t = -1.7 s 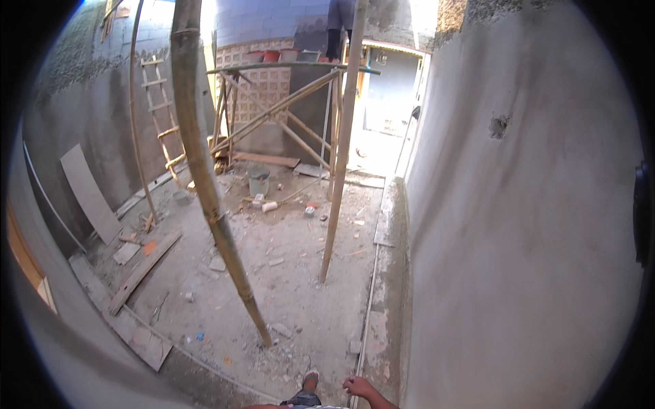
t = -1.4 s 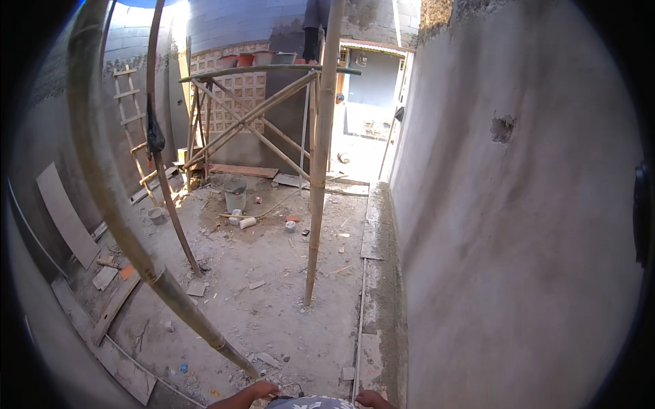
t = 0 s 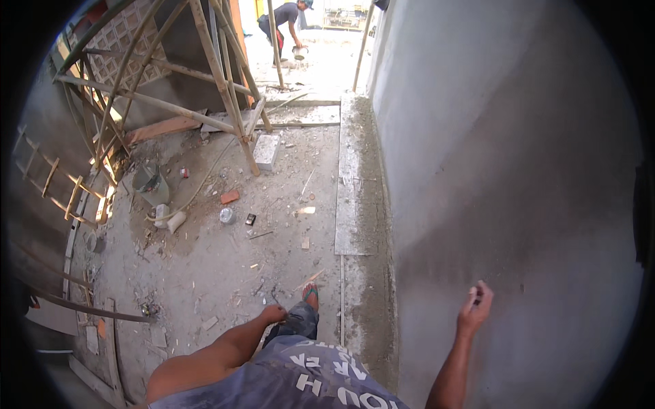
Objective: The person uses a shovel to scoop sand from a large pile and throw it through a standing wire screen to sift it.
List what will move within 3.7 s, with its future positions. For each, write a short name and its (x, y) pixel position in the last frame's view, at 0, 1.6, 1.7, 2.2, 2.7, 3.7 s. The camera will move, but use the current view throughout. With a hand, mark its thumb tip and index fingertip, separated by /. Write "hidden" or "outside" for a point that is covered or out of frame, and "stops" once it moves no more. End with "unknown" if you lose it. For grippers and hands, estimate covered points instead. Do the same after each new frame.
left hand: (289, 314)/(285, 316) (285, 112)/(284, 116) (291, 88)/(290, 93) (313, 52)/(313, 55) (298, 63)/(300, 66) (316, 38)/(315, 41)
right hand: (471, 293)/(479, 287) (347, 113)/(350, 118) (353, 105)/(355, 109) (359, 95)/(360, 98) (351, 46)/(351, 49) (344, 44)/(344, 47)

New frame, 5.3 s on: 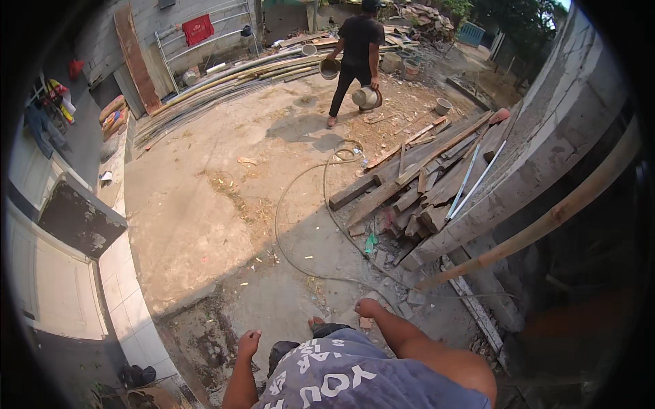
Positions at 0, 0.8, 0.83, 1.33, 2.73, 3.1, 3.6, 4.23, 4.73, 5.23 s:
left hand: (257, 334)/(256, 335) (218, 217)/(221, 220) (220, 207)/(223, 209) (210, 203)/(212, 207) (273, 97)/(272, 99) (307, 71)/(306, 72) (346, 61)/(343, 62) (351, 61)/(351, 63) (397, 52)/(395, 54) (389, 61)/(387, 62)
right hand: (355, 310)/(358, 308) (308, 255)/(313, 256) (305, 247)/(309, 248) (304, 194)/(310, 198) (321, 84)/(322, 87) (346, 87)/(348, 90) (358, 82)/(357, 85) (392, 62)/(392, 65) (403, 77)/(403, 78) (427, 70)/(427, 72)

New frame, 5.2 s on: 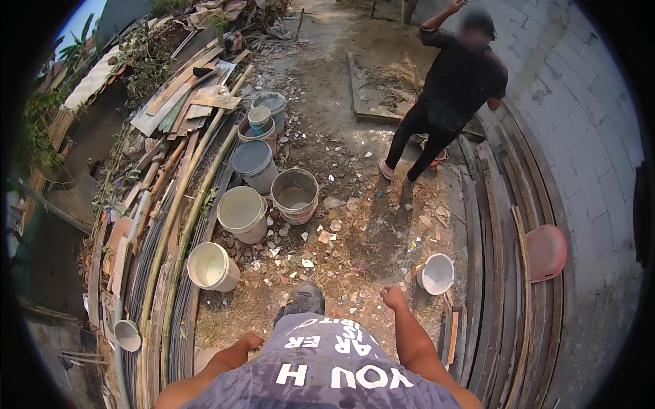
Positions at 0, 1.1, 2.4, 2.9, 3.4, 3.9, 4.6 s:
left hand: (266, 342)/(262, 344) (285, 169)/(283, 173) (297, 46)/(297, 49) (267, 67)/(266, 70) (291, 27)/(290, 28) (291, 34)/(291, 35) (308, 19)/(307, 20)
right hand: (381, 291)/(384, 289) (376, 142)/(377, 145) (336, 81)/(339, 85) (318, 39)/(319, 41) (328, 50)/(330, 52) (333, 35)/(334, 37) (336, 28)/(337, 30)

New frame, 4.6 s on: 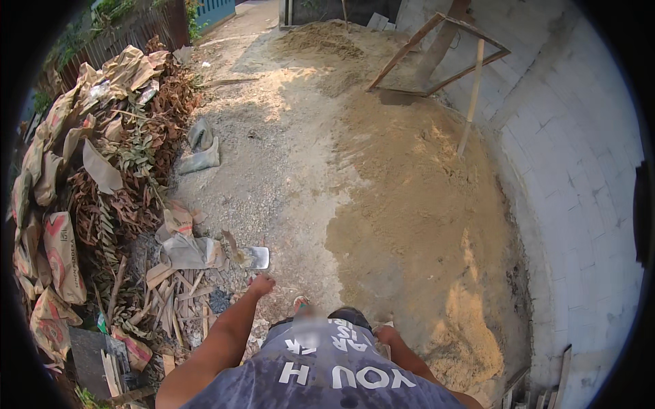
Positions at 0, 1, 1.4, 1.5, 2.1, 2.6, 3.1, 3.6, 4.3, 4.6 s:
left hand: (275, 286)/(274, 287) (254, 218)/(256, 215) (266, 130)/(265, 135) (269, 106)/(268, 110) (266, 95)/(265, 99) (276, 78)/(275, 81) (310, 31)/(310, 34) (304, 41)/(305, 41) (347, 3)/(346, 3) outside
right hand: (377, 336)/(379, 335) (348, 155)/(349, 159) (348, 146)/(350, 147) (349, 138)/(350, 140) (338, 104)/(342, 108) (327, 55)/(329, 57) (348, 68)/(350, 71) (342, 39)/(342, 42) (355, 39)/(356, 42) (364, 36)/(364, 38)

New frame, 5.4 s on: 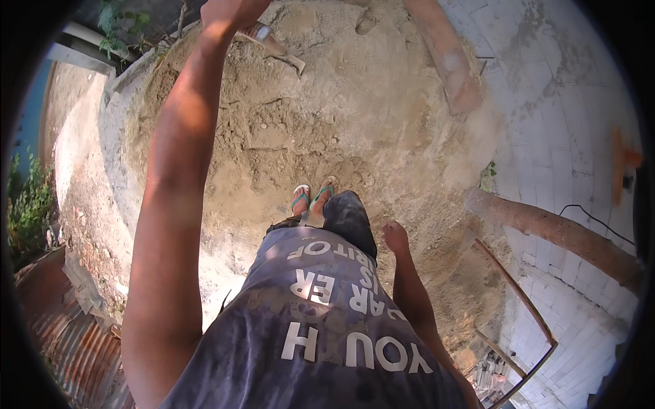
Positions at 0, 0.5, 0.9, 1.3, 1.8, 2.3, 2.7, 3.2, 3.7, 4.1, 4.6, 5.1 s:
left hand: outside outside outside outside outside/(261, 2) outside/(265, 4) outside/(260, 4) (274, 2)/(252, 6) (273, 5)/(250, 8) (258, 1)/(235, 10) outside/(253, 2) outside
right hand: (385, 224)/(385, 225) (384, 221)/(384, 226) (403, 222)/(402, 224) (392, 215)/(391, 215) (379, 216)/(378, 217) (382, 222)/(381, 223) (381, 224)/(380, 225) (393, 220)/(393, 218) (396, 223)/(395, 223) (386, 213)/(384, 214) (385, 226)/(384, 227) (381, 194)/(380, 194)

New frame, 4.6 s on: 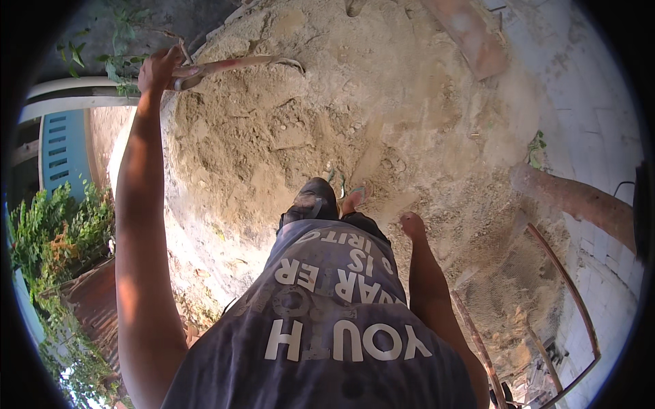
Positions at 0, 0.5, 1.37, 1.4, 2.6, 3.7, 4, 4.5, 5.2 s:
shovel with D-grip handle: (230, 64) (202, 73) (193, 71) (189, 75) (183, 137) (168, 218) (133, 232) (156, 240) (162, 251)
left hand: (178, 48)/(176, 54) (156, 55)/(157, 63) (135, 59)/(140, 65) (133, 62)/(138, 68) (210, 182)/(210, 182) (169, 236)/(171, 235) (162, 221)/(164, 220) (172, 187)/(185, 193) (150, 211)/(152, 212)
right hand: (401, 216)/(402, 216) (388, 183)/(390, 182) (356, 194)/(364, 196) (350, 198)/(358, 201) (194, 172)/(204, 160) (173, 249)/(181, 253) (137, 258)/(145, 261) (133, 299)/(144, 299) (200, 302)/(196, 303)

